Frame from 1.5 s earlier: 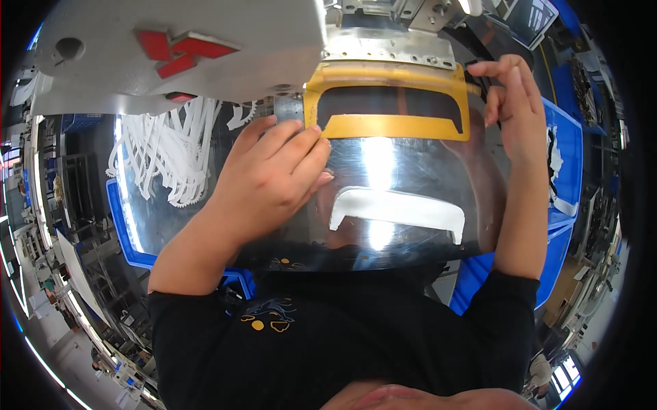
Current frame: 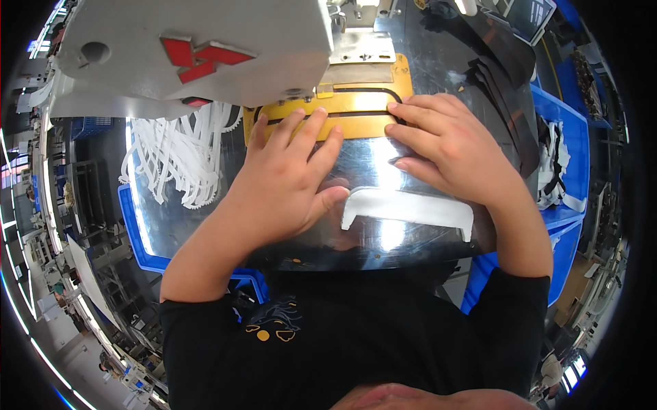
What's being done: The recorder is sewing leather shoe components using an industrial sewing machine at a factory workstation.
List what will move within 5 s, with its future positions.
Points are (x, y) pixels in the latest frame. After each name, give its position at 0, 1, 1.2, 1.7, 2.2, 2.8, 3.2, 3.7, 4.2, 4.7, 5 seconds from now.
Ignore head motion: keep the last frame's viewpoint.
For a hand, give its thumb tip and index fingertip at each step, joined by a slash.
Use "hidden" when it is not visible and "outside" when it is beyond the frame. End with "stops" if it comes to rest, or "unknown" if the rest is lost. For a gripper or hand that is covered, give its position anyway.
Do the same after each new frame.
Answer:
yellow hinged sewing template: (334, 102) (383, 86) (391, 71) (394, 67) (383, 71) (358, 82) (345, 86) (332, 95) (301, 104) (283, 101) (279, 101)
left hand: (340, 190)/(331, 131) (414, 168)/(392, 114) (424, 146)/(398, 100) (424, 141)/(397, 100) (417, 146)/(393, 99) (360, 196)/(352, 135) (308, 162)/(294, 102) (314, 174)/(299, 102) (329, 173)/(317, 99) (326, 158)/(310, 89) (328, 156)/(314, 91)
right hand: (404, 160)/(397, 130) (424, 137)/(420, 111) (429, 113)/(422, 90) (427, 106)/(419, 86) (421, 109)/(415, 89) (408, 126)/(404, 103) (376, 126)/(378, 109) (374, 124)/(360, 104) (378, 134)/(360, 110) stops

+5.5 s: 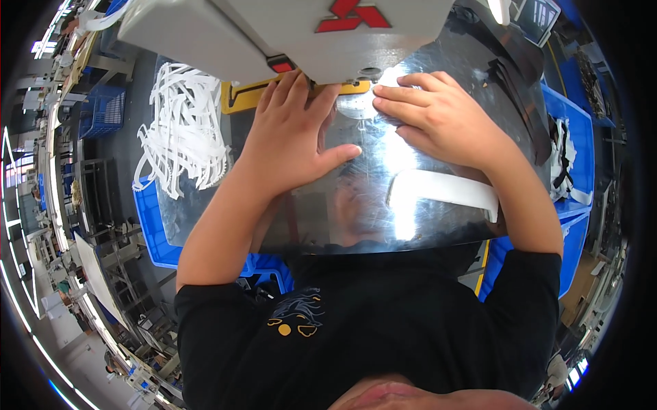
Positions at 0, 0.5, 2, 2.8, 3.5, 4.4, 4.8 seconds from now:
yellow hinged sewing template: (293, 90) (292, 91) (333, 98) (417, 95) (421, 92) (421, 70) (414, 89)
black curved leather piece: hidden hidden hidden hidden (412, 92) (470, 122) (134, 174)
left hand: (350, 148)/(334, 83) (353, 156)/(333, 86) (226, 107)/(205, 91) (238, 109)/(211, 89) (232, 112)/(208, 92) (466, 130)/(463, 106) (143, 185)/(126, 183)
right hand: (403, 127)/(380, 102) (399, 140)/(378, 112) (410, 143)/(394, 120) (469, 100)/(460, 80) (462, 123)/(470, 117) (494, 140)/(505, 136) (485, 124)/(478, 98)

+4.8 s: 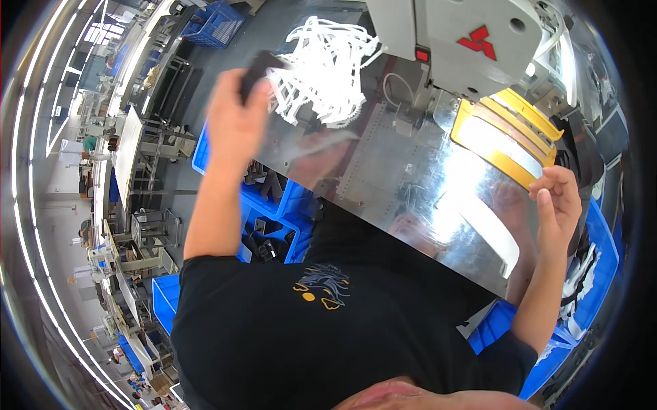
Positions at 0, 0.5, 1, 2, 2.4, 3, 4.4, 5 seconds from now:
white notched strip: hidden hidden hidden (284, 10) (277, 35) (293, 40) (476, 131) (517, 118)
left hand: (268, 82)/(249, 74) (355, 61)/(345, 50) (400, 33)/(396, 24) (249, 3)/(250, 1) (248, 33)/(252, 26) (262, 46)/(264, 41) (387, 102)/(398, 78) (456, 128)/(455, 137)
right hand: (541, 191)/(543, 171) (529, 180)/(531, 164) (540, 171)/(541, 157) (523, 185)/(523, 170) (518, 185)/(520, 172) (515, 186)/(517, 175) (486, 184)/(481, 127) (570, 169)/(591, 128)

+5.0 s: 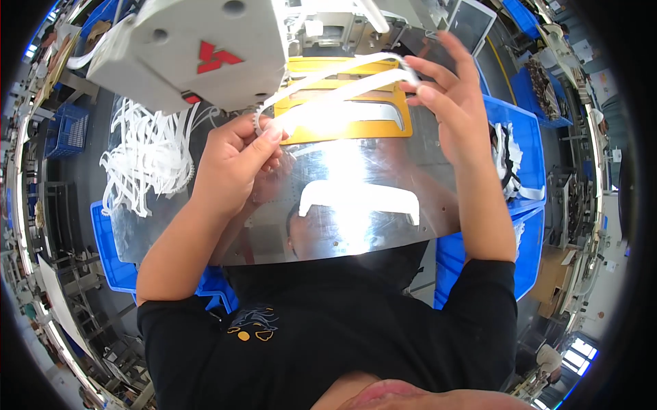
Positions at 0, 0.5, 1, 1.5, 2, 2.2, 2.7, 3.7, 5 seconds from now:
white notched strip: (337, 82) (331, 145) (341, 123) (341, 116) (340, 116) (340, 116) (338, 114) (324, 115) hidden
white curved lining piece: (360, 197) (360, 197) (360, 197) (360, 197) (360, 197) (360, 197) (360, 197) (363, 203) (343, 126)
left hand: (278, 133)/(285, 140) (281, 161)/(286, 165) (283, 144)/(288, 145) (291, 167)/(297, 132) (280, 164)/(285, 130) (286, 164)/(288, 129) (289, 160)/(286, 136) (316, 196)/(312, 188) (282, 141)/(280, 129)
right hand: (425, 92)/(434, 36) (390, 146)/(376, 125) (389, 128)/(390, 136) (385, 112)/(390, 101) (386, 119)/(406, 105) (390, 119)/(410, 103) (385, 126)/(381, 111) (363, 139)/(355, 121) (391, 113)/(390, 115)

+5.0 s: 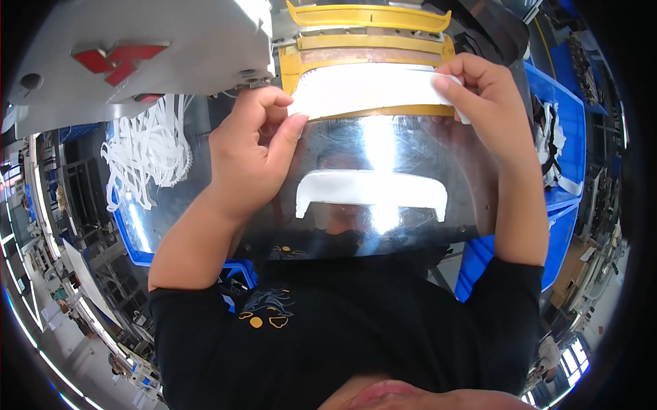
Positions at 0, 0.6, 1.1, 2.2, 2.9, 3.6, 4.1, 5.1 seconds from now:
white curved lining piece: (375, 89) (372, 82) (359, 85) (356, 87) (358, 86) (358, 86) hidden hidden
black leather piece with brown stripe: hidden hidden hidden hidden (504, 88) (368, 74) (364, 76) (372, 80)
left hand: (296, 116)/(292, 101) (308, 144)/(310, 109) (300, 147)/(297, 107) (299, 153)/(294, 105) (298, 153)/(293, 113) (302, 137)/(290, 103) (307, 141)/(302, 103) (308, 137)/(310, 111)
right hand: (438, 83)/(435, 84) (432, 75)/(435, 74) (432, 81)/(448, 91) (464, 115)/(444, 96) (500, 82)/(510, 70) (377, 80)/(383, 73) (366, 81)/(383, 75) (390, 86)/(412, 80)

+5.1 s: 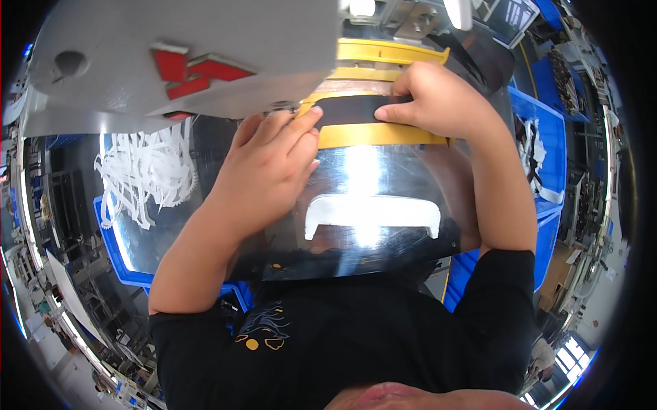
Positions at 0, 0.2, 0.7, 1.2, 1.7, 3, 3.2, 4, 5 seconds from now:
yellow hinged sewing template: (372, 102) (372, 102) (372, 102) (372, 102) (372, 102) (374, 103) (372, 102) (374, 108) (309, 114)
left hand: (309, 163)/(311, 137) (301, 164)/(301, 137) (295, 168)/(297, 139) (286, 165)/(288, 138) (280, 156)/(282, 138) (304, 176)/(306, 140) (305, 175)/(313, 144) (310, 175)/(317, 148) (327, 198)/(322, 144)
right hand: (385, 114)/(405, 107) (416, 114)/(439, 116) (424, 118)/(441, 121) (454, 142)/(454, 131) (456, 146)/(437, 132) (469, 160)/(467, 163) (464, 149)/(457, 150) (454, 131)/(442, 122) (408, 148)/(383, 138)

